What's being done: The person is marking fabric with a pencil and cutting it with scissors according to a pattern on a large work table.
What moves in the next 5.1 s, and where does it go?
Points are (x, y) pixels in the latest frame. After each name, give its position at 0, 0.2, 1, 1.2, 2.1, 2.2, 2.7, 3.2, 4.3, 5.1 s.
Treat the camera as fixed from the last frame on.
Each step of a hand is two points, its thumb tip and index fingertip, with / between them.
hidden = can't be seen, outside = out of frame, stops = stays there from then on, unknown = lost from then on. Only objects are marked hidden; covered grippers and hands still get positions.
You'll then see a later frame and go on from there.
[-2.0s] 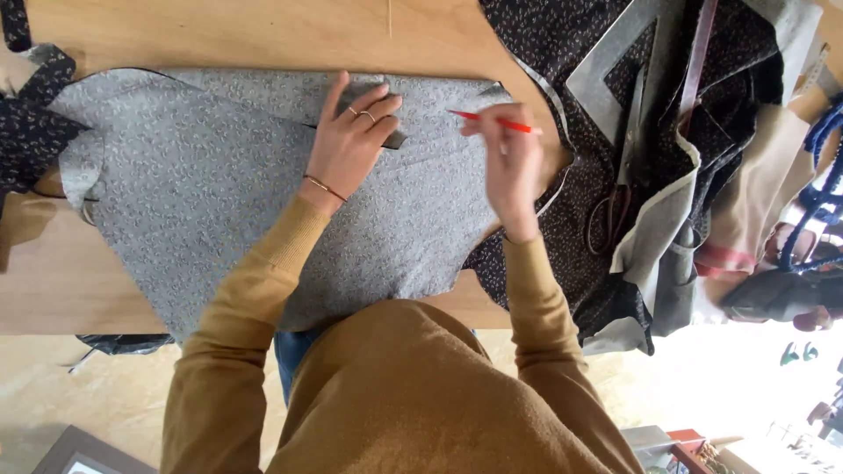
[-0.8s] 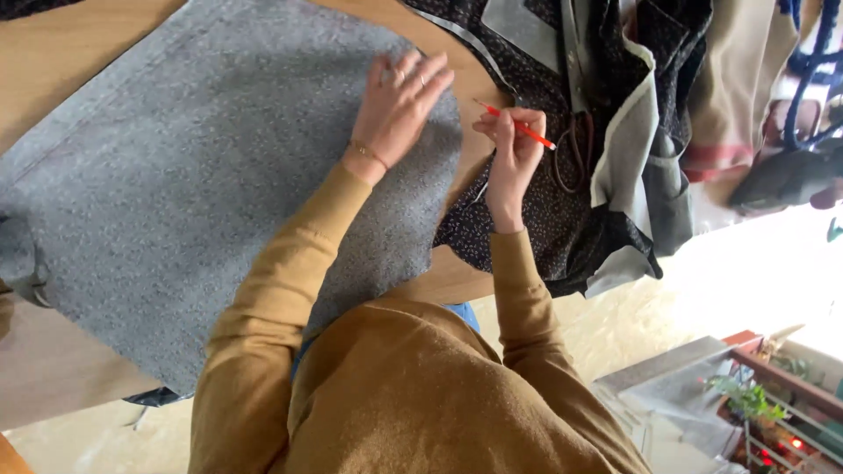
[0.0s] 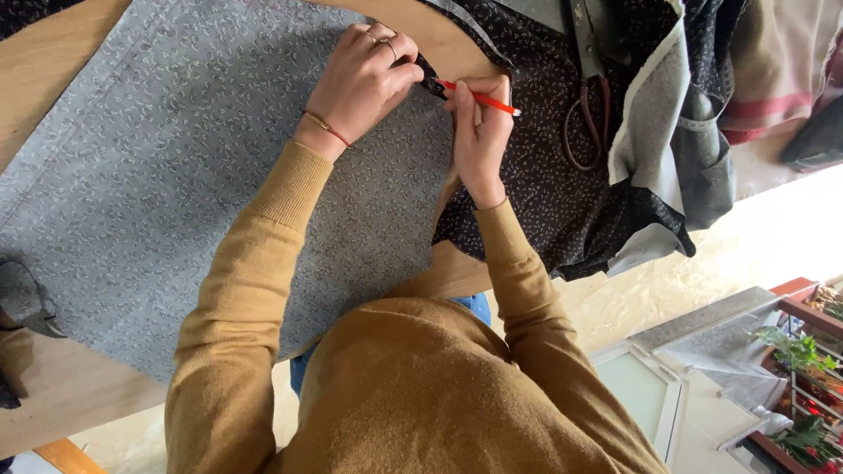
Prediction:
red pencil: (477, 96) (470, 99) (377, 192) (376, 192) (382, 195) stops
beige cloth with red stripe: (777, 66) (777, 66) (777, 66) (777, 66) (830, 0) outside outside (771, 88) (733, 129) (733, 129)
left hand: (415, 67)/(410, 78) (410, 77)/(415, 78) (406, 76)/(429, 78) (405, 79)/(431, 79) (389, 81)/(405, 81) (376, 83)/(392, 83) (370, 90)/(388, 84) (395, 77)/(413, 83) (388, 96)/(425, 86) (413, 94)/(432, 89)
right hand: (463, 87)/(461, 89) (458, 88)/(456, 92) (390, 202)/(378, 187) (409, 215)/(393, 191) outside (812, 19)/(820, 26) outside outside outside (459, 75)/(451, 77)

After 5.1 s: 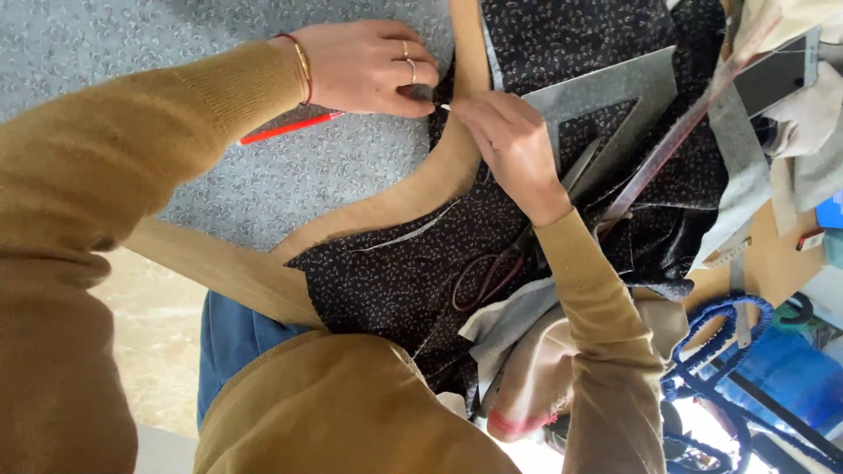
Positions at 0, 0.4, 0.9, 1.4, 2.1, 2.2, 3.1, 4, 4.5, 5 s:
red pencil: (290, 128) (290, 128) (290, 128) (290, 128) (290, 128) (290, 128) (290, 128) (290, 128) (290, 128) (328, 88)
grey patterned fabric sleeve piece: (217, 132) (217, 132) (217, 132) (217, 132) (217, 132) (217, 132) (217, 132) (222, 125) outside outside
white tailor's chalk: (447, 107) (439, 107) (487, 116) (481, 129) (453, 120) (446, 123) (436, 109) (515, 129) (538, 136) (538, 136)
left hand: (413, 87)/(429, 101) (413, 86)/(425, 101) (416, 89)/(422, 97) (408, 112)/(428, 112) (408, 114)/(429, 106) (410, 110)/(431, 103) (407, 115)/(417, 108) (401, 74)/(419, 64) unknown
right hand: (460, 113)/(454, 107) (452, 113)/(444, 108) (497, 117)/(485, 116) (489, 130)/(480, 126) (462, 121)/(453, 119) (456, 125)/(447, 123) (445, 116)/(436, 109) (517, 126)/(514, 113) (347, 168)/(285, 137) (283, 70)/(291, 62)

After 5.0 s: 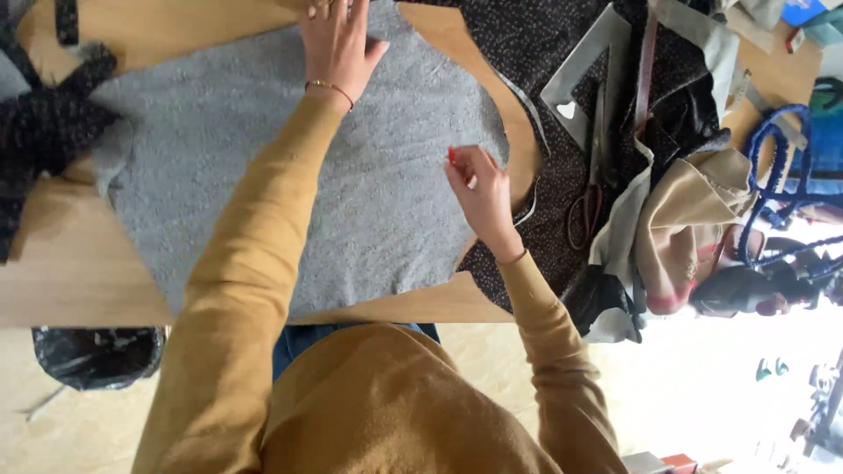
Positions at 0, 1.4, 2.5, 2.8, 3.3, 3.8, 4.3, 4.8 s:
red pencil: (458, 165) (396, 212) stops
grey patterned fabric sleeve piece: (316, 171) (287, 171) (281, 196) (279, 197) (279, 193) (286, 184) (294, 168) (322, 174)
white tailor's chalk: (566, 109) (414, 62) (400, 108) (440, 109) (416, 116) (513, 62) (582, 120) hidden
right hand: (443, 170)/(444, 164) (438, 74)/(430, 77) (414, 101)/(409, 105) (453, 106)/(448, 118) (428, 122)/(418, 123) (531, 56)/(526, 77) (588, 118)/(591, 114) (753, 146)/(753, 150)

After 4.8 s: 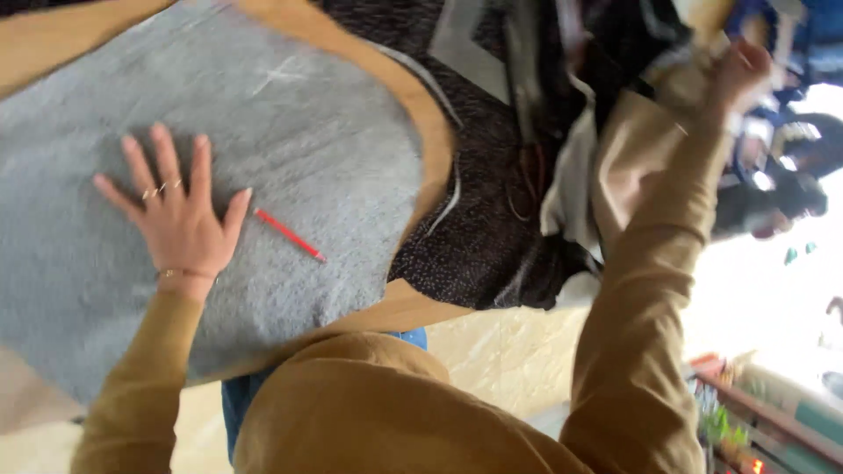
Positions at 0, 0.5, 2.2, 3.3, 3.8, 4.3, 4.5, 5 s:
grey patterned fabric sleeve piece: (198, 184) (198, 184) (190, 173) (159, 324) stops
left hand: (250, 186)/(202, 131) (239, 188)/(189, 132) (111, 288)/(80, 306) outside unknown
right hand: (738, 36)/(737, 42) (688, 1)/outside (354, 84)/(349, 65) (174, 339)/(165, 306) (402, 229)/(402, 202) (525, 170)/(536, 148) (520, 181)/(527, 146) (520, 174)/(531, 146)

